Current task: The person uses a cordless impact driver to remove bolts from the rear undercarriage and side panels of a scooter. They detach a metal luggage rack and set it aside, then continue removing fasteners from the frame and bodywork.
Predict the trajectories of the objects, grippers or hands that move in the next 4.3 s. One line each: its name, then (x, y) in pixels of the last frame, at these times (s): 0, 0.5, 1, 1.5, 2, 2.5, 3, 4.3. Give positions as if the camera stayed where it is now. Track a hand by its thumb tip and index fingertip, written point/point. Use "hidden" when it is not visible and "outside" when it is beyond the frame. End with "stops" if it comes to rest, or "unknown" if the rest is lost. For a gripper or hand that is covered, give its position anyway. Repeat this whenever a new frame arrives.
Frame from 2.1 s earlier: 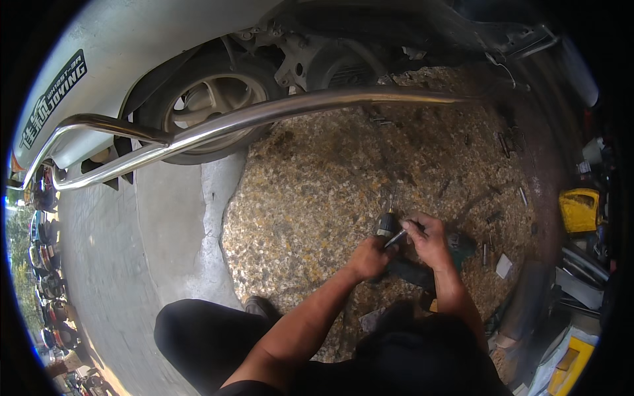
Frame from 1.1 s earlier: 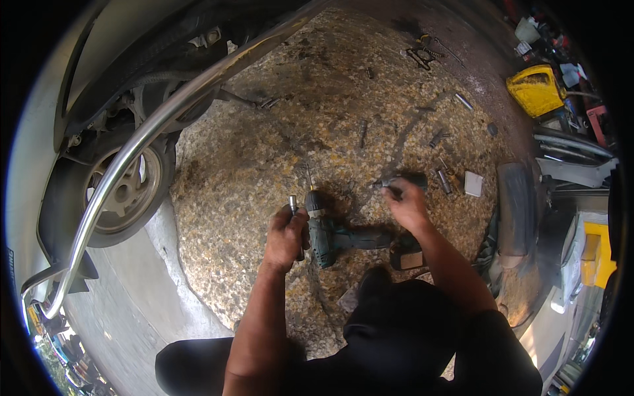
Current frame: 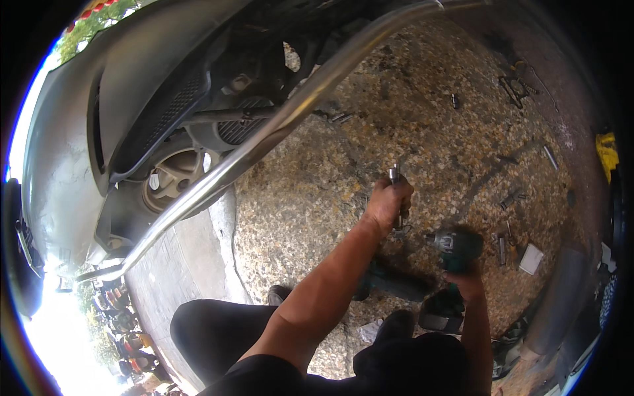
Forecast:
teal cordless impact driver: (457, 247) (409, 231) (354, 237) (349, 182) (319, 221) (246, 219) (239, 223) (350, 200)
chrome socket extension bar: (396, 190) (317, 171) (312, 166) (294, 99) (237, 141) (195, 134) (193, 136) (299, 135)
short chrome socket: hidden hidden hidden hidden (229, 158) hidden hidden (260, 143)
left hand: (412, 186)/(405, 189) (295, 150)/(293, 156) (289, 135)/(290, 138) (286, 83)/(297, 86) (232, 143)/(244, 140) (202, 121)/(223, 121) (200, 120)/(220, 118) (277, 134)/(290, 134)
right hand: (446, 271)/(449, 255) (389, 252)/(396, 238) (336, 236)/(341, 221) (327, 183)/(335, 171) (306, 226)/(312, 210) (250, 214)/(257, 195) (247, 214)/(244, 198) (307, 205)/(311, 196)

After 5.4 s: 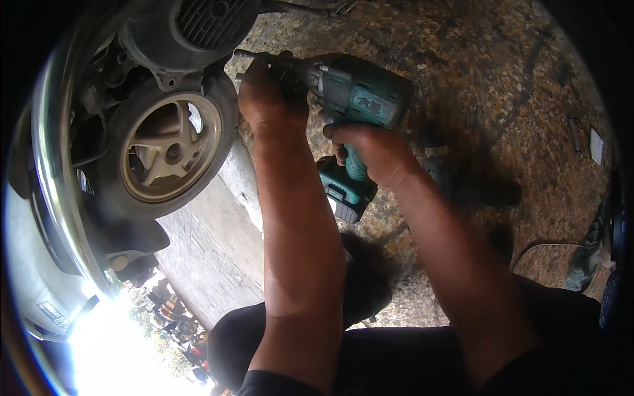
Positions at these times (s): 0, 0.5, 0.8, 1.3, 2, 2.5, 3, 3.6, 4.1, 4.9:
teal cordless impact driver: (363, 99) (349, 97) (343, 104) (352, 96) (403, 119) (436, 126) (450, 118) (446, 118) (467, 123) (523, 43)
chrome socket extension bar: (266, 59) (261, 56) (268, 57) (272, 54) (319, 76) (364, 72) (376, 61) (364, 60) (378, 53) outside
short chrome socket: (241, 77) (241, 62) (246, 68) (248, 65) (287, 87) (307, 99) hidden hidden hidden hidden
left hand: (264, 62)/(274, 55) (264, 48)/(273, 40) (270, 55)/(277, 50) (259, 48)/(270, 42) (272, 65)/(283, 57) (317, 95)/(313, 98) (316, 90)/(306, 99) (291, 33)/(300, 24) (296, 10)/(302, 3) outside
right hand: (328, 131)/(325, 125) (314, 124)/(309, 113) (306, 133)/(309, 123) (316, 125)/(317, 123) (373, 144)/(365, 137) (413, 147)/(396, 135) (427, 141)/(409, 130) (420, 143)/(404, 133) (434, 148)/(422, 130) (470, 67)/(461, 34)

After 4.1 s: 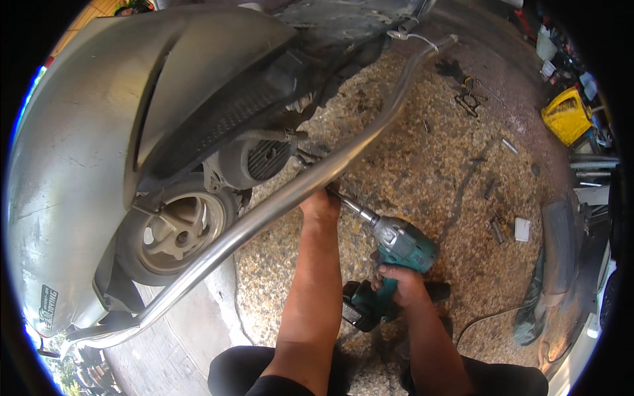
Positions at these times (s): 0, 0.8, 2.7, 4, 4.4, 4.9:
teal cordless impact driver: (404, 249) (430, 201) (443, 230) hidden hidden (451, 228)
chrome socket extension bar: (354, 206) (343, 138) (406, 177) hidden hidden (416, 188)
round gray vented fan cover: (254, 159) (254, 159) (254, 159) (246, 155) (248, 156) (299, 176)
left hand: (309, 164)/(314, 159) (308, 116)/(317, 110) (340, 128)/(338, 128) (240, 159)/(245, 172) (240, 161)/(235, 171) (301, 197)/(298, 198)
right hand: (382, 268)/(375, 257) (403, 222)/(403, 200) (435, 238)/(421, 230) (293, 98)/(300, 88) (291, 120)/(292, 114) (359, 161)/(354, 154)

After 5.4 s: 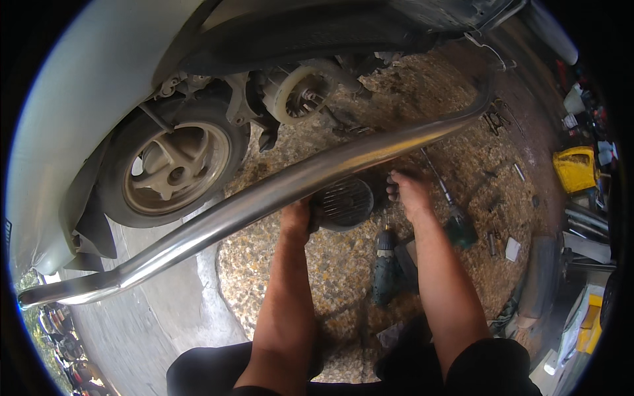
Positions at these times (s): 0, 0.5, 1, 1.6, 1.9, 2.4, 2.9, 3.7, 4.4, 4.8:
teal cordless impact driver: (459, 228) (459, 228) (459, 228) (459, 228) (459, 228) (456, 229) (463, 231) (533, 261) hidden hidden
chrome socket extension bar: (436, 175) (436, 175) (436, 175) (436, 175) (436, 175) (436, 175) (448, 182) (523, 197) hidden hidden
round gray vented fan cover: (340, 196) (321, 186) (329, 155) (320, 153) (336, 159) (328, 158) (328, 158) (328, 158) hidden hidden
left hand: (308, 186)/(316, 199) (282, 181)/(290, 183) (302, 165)/(307, 168) (310, 144)/(313, 146) (326, 136)/(328, 138) (376, 212)/(374, 213) (384, 223)/(379, 223) (416, 201)/(430, 204) unknown
right hand: (391, 172)/(390, 174) (379, 146)/(378, 146) (389, 192)/(387, 192) (434, 157)/(436, 155) (459, 242)/(460, 246) (439, 233)/(435, 234) (450, 244)/(447, 241) (507, 283)/(509, 272) unknown

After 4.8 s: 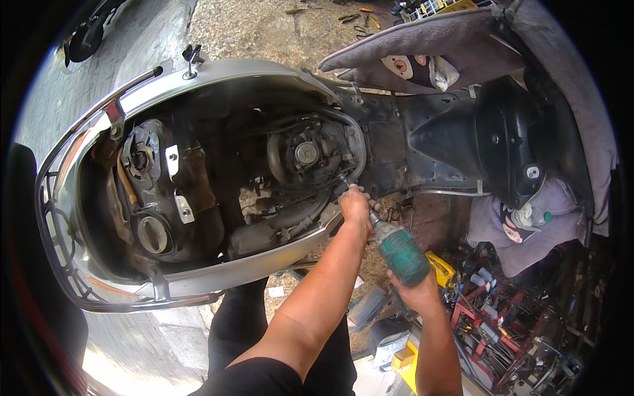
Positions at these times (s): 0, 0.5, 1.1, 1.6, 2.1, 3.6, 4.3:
teal cordless impact driver: (401, 254) (395, 204) (375, 150) (383, 158) (394, 198) (460, 202) (390, 131)
chrome socket extension bar: (369, 212) (360, 172) (341, 148) (347, 159) (351, 156) (413, 153) (346, 133)
left hand: (352, 184)/(362, 188) (348, 163)/(354, 160) (338, 150)/(344, 147) (340, 155)/(344, 152) (337, 157)/(340, 158) (390, 150)/(394, 153) (338, 138)/(343, 135)
right hand: (391, 273)/(396, 259) (399, 225)/(398, 211) (389, 166)/(382, 155) (392, 174)/(388, 165) (410, 213)/(408, 191) (445, 215)/(445, 199) (399, 143)/(389, 135)

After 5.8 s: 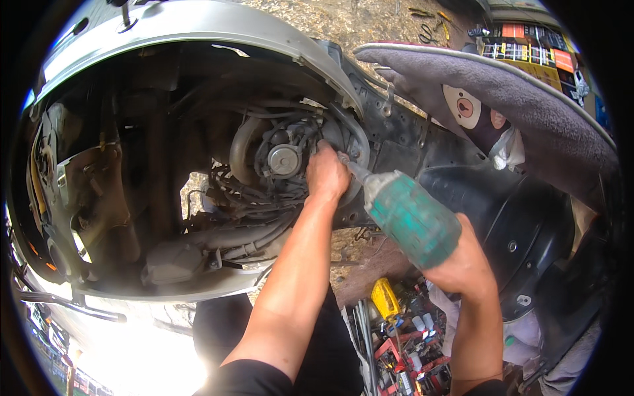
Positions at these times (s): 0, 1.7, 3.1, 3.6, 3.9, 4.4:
teal cordless impact driver: (411, 218) (432, 260) (389, 211) (389, 211) (389, 210) (374, 215)
chrome socket extension bar: (354, 168) (424, 208) (388, 183) (388, 176) (388, 177) (373, 171)
left hand: (341, 157)/(329, 153) (415, 189)/(414, 179) (391, 156)/(389, 149) (390, 156)/(388, 152) (388, 155)/(387, 150) (390, 159)/(391, 146)
right hand: (411, 252)/(410, 234) (411, 263)/(420, 254) (402, 200)/(408, 195) (414, 177)/(416, 173) (414, 191)/(418, 189) (355, 235)/(355, 235)

